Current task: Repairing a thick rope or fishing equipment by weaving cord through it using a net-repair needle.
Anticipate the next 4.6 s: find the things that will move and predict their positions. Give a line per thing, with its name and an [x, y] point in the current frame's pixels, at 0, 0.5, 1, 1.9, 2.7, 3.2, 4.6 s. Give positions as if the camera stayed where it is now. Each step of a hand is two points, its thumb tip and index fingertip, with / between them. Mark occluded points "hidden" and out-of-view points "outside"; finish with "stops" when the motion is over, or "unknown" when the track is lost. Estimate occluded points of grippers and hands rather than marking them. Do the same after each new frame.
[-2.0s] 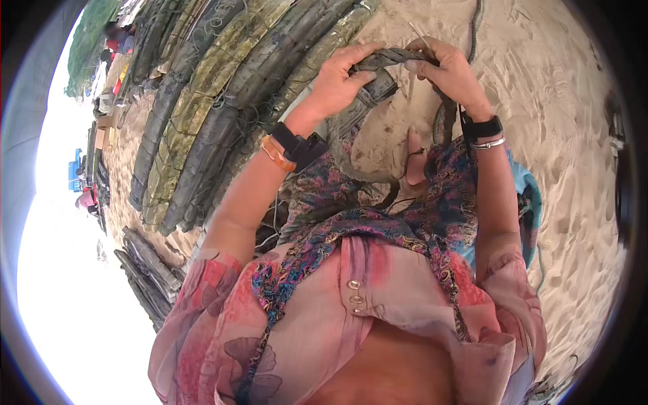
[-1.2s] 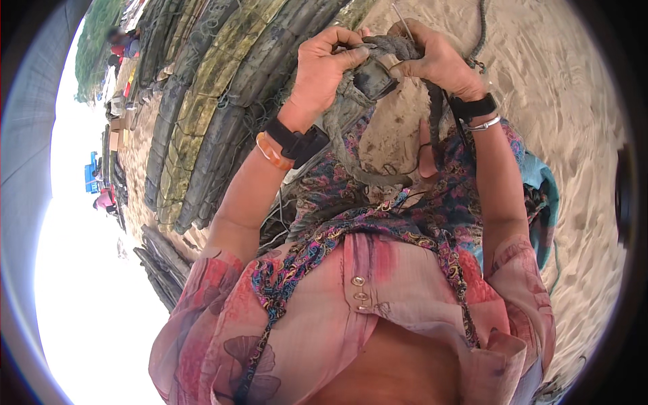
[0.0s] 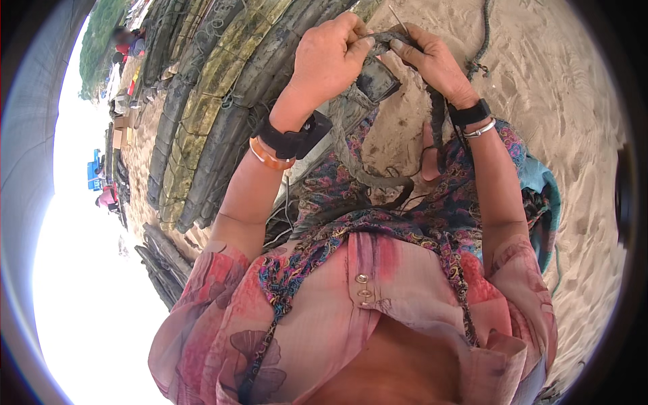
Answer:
metal net-repair needle: [398, 20] [397, 21] [398, 22] [399, 25] [406, 21] [420, 15] [351, 96]
thick gray-green rope: [381, 39] [368, 43] [374, 41] [369, 49] [376, 43] [374, 52] [362, 56]
left hand: [366, 40]/[358, 34] [332, 37]/[321, 24] [358, 66]/[356, 62] [351, 76]/[349, 69] [357, 140]/[379, 133] [348, 85]/[343, 71] [343, 83]/[341, 73]
right hand: [395, 46]/[388, 31] [395, 45]/[390, 38] [397, 45]/[396, 46] [399, 43]/[395, 45] [401, 45]/[397, 39] [403, 44]/[398, 29] [368, 86]/[367, 76]

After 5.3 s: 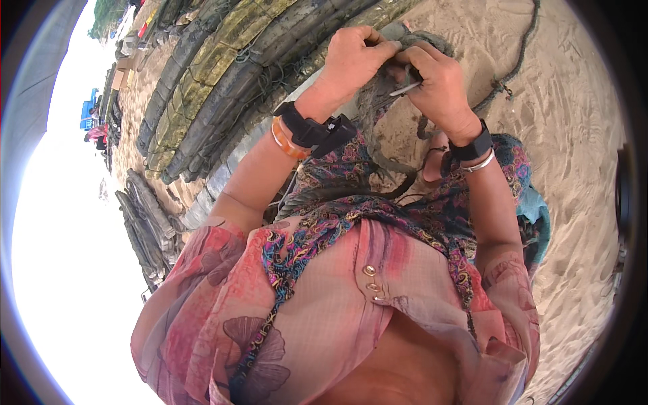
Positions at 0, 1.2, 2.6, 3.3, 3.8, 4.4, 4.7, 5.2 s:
metal net-repair needle: [405, 89] [444, 60] [452, 59] [457, 62] [451, 57] [462, 57] stops
thick gray-green rope: [415, 40] [411, 50] [412, 55] [411, 50] [415, 50] [416, 51] [413, 50] [409, 55]
thin gray-green cord: hidden [391, 42] [400, 36] hidden hidden hidden [388, 65] [364, 70]
left hand: [387, 46]/[386, 46] [390, 41]/[386, 42] [403, 18]/[390, 21] [392, 33]/[380, 15] [389, 61]/[396, 53] [384, 74]/[399, 56] [378, 74]/[376, 64] [349, 72]/[345, 78]
right hand: [406, 75]/[404, 56] [428, 70]/[429, 55] [435, 75]/[432, 57] [432, 65]/[432, 42] [431, 65]/[431, 44] [433, 62]/[429, 41] [433, 60]/[429, 41] [433, 63]/[430, 48]

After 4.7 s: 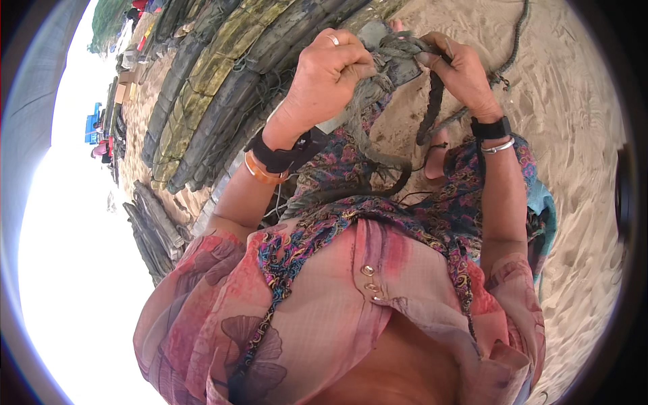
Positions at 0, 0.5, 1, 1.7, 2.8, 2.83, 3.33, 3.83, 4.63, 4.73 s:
metal net-repair needle: [450, 52] [453, 50] [456, 47] [439, 55] [426, 84] [428, 85] [422, 100] [377, 86] [405, 61] [406, 63]
thick gray-green rope: [403, 47] [398, 51] [403, 52] [371, 51] [402, 78] [405, 75] [401, 79] [385, 105] [391, 95] [397, 85]
thin gray-green cord: [377, 63] [352, 68] [391, 114] [387, 51] hidden hidden hidden hidden [395, 91] [401, 84]
left hand: [368, 72]/[366, 63] [338, 72]/[335, 78] [372, 139]/[372, 129] [363, 66]/[364, 51] [399, 72]/[398, 63] [401, 74]/[401, 66] [408, 90]/[391, 83] [392, 101]/[386, 92] [389, 101]/[381, 90] [388, 97]/[380, 88]
right hand: [423, 55]/[418, 36] [424, 58]/[420, 43] [421, 58]/[419, 42] [409, 50]/[395, 39] [405, 90]/[417, 85] [406, 90]/[418, 86] [409, 120]/[408, 107] [400, 80]/[390, 74] [408, 63]/[392, 47] [426, 48]/[418, 37]

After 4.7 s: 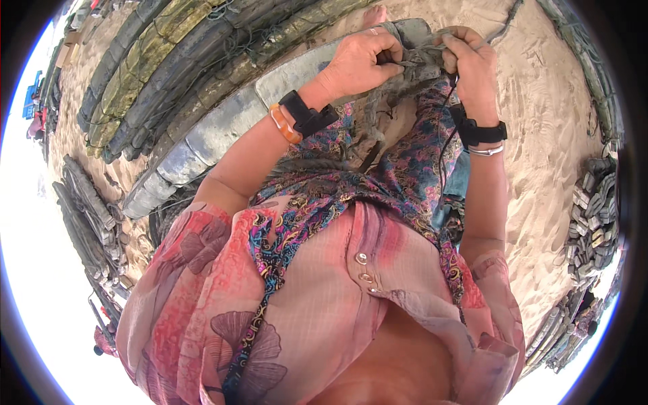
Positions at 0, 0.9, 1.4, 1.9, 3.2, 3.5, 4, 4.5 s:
metal net-repair needle: [428, 47] [436, 69] [440, 82] [441, 116] [448, 126] [416, 118] [391, 117] [431, 115]
thick gray-green rope: [418, 63] [425, 51] [404, 74] [414, 75] [397, 75] [397, 75] [397, 75] [394, 86]
thin gray-green cord: [415, 63] [470, 69] [404, 68] [394, 102] [386, 102] [366, 118] [348, 115] [370, 127]
left hand: [399, 71]/[395, 60] [398, 57]/[397, 49] [389, 71]/[392, 65] [390, 85]/[401, 80] [367, 80]/[373, 80] [344, 88]/[357, 84] [345, 90]/[354, 83] [368, 131]/[372, 126]
right hand: [447, 41]/[441, 30] [496, 83]/[484, 85] [428, 75]/[422, 67] [392, 136]/[397, 125] [407, 137]/[391, 135] [387, 140]/[388, 130] [375, 144]/[382, 118] [393, 125]/[387, 117]

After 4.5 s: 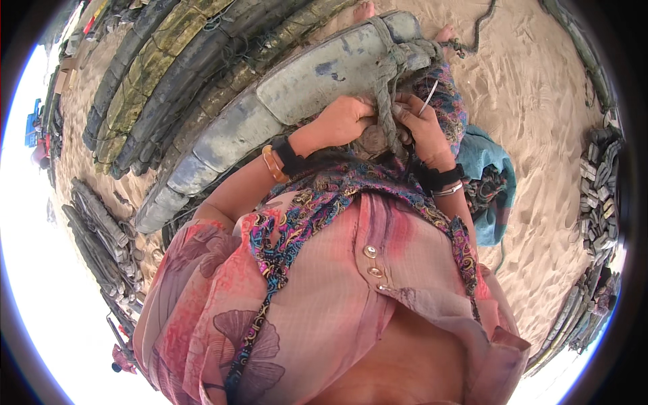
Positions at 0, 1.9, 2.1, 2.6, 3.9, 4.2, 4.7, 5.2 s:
metal net-repair needle: [429, 96] [464, 91] [462, 79] [508, 69] [398, 96] [439, 96] [443, 101] [477, 124]
thick gray-green rope: [389, 71] [421, 71] [424, 73] [411, 64] [388, 66] [392, 70] [399, 65] [414, 70]
thin gray-green cord: [372, 115] hidden hidden [445, 49] [311, 65] [353, 94] [417, 87] [433, 103]
long gray wrapped float bundle: [258, 106] [262, 87] [261, 90] [253, 103] stops
left hand: [370, 119]/[374, 114] [399, 57]/[401, 45] [400, 60]/[404, 48] [399, 74]/[406, 46] [307, 55]/[315, 51] [336, 106]/[343, 100] [360, 122]/[361, 112] [397, 78]/[399, 53]
right hand: [393, 110]/[387, 104] [433, 95]/[440, 84] [429, 90]/[422, 85] [480, 60]/[477, 57] [382, 109]/[380, 100] [401, 110]/[392, 103] [419, 107]/[417, 106] [440, 131]/[442, 132]

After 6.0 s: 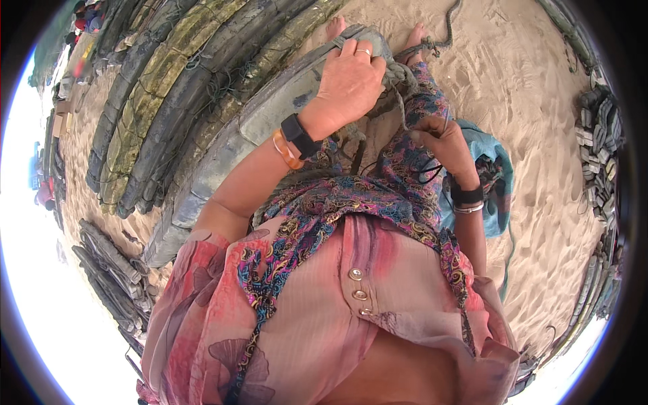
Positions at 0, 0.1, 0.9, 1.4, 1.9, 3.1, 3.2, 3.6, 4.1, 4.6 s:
metal net-repair needle: [447, 118] [422, 114] [414, 52] [397, 78] hidden [454, 127] [454, 124] [460, 107] [425, 56] [401, 108]
thick gray-green rope: [399, 76] [397, 76] [392, 92] [384, 103] [393, 90] [368, 88] [368, 88] [368, 88] [368, 88] [379, 94]
thin gray-green cord: [402, 111] [392, 106] hidden hidden [476, 41] [365, 134] [365, 134] [365, 134] [365, 134] hidden
long gray wrapped float bundle: [246, 132] [246, 132] [246, 132] [246, 132] [246, 132] [246, 132] [246, 132] [234, 153] [243, 138] [239, 141]
left hand: [378, 84]/[378, 64] [378, 83]/[378, 64] [374, 89]/[374, 72] [371, 86]/[375, 74] [381, 93]/[381, 77] [330, 104]/[326, 95] [314, 93]/[307, 83] [322, 87]/[295, 41] [336, 92]/[342, 57] [344, 99]/[339, 58]
right hand: [418, 134]/[418, 132] [407, 131]/[408, 126] [398, 76]/[395, 71] [379, 100]/[372, 96] [511, 53]/[514, 43] [428, 146]/[430, 137] [428, 144]/[429, 136] [429, 122]/[426, 118] [404, 64]/[400, 57] [369, 121]/[377, 118]

